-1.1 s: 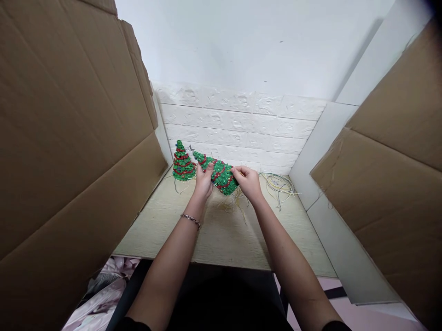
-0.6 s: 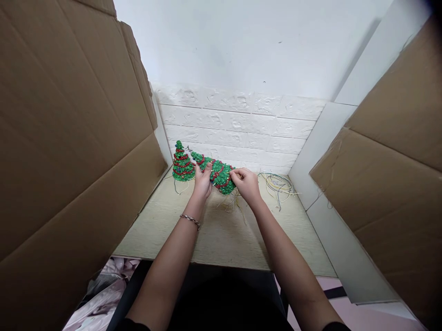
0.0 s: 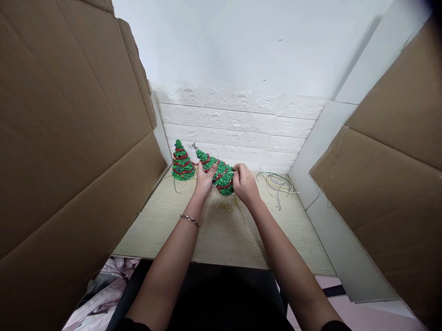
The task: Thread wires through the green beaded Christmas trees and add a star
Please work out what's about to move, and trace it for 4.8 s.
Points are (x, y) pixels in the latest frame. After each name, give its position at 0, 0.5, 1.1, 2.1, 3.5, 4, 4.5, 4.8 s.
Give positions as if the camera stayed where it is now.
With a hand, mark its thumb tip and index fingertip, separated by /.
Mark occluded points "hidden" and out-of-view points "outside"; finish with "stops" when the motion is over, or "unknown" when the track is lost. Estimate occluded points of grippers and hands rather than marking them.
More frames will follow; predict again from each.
left hand: (216, 163)/(209, 154) (216, 164)/(209, 155) (205, 159)/(197, 156) (208, 160)/(198, 155) (219, 166)/(214, 161) (214, 164)/(209, 159) stops
right hand: (236, 172)/(231, 172) (232, 175)/(228, 173) (232, 175)/(232, 174) (235, 172)/(231, 170) (229, 176)/(225, 172) (234, 171)/(232, 173) (227, 177)/(224, 177) (231, 172)/(232, 166)

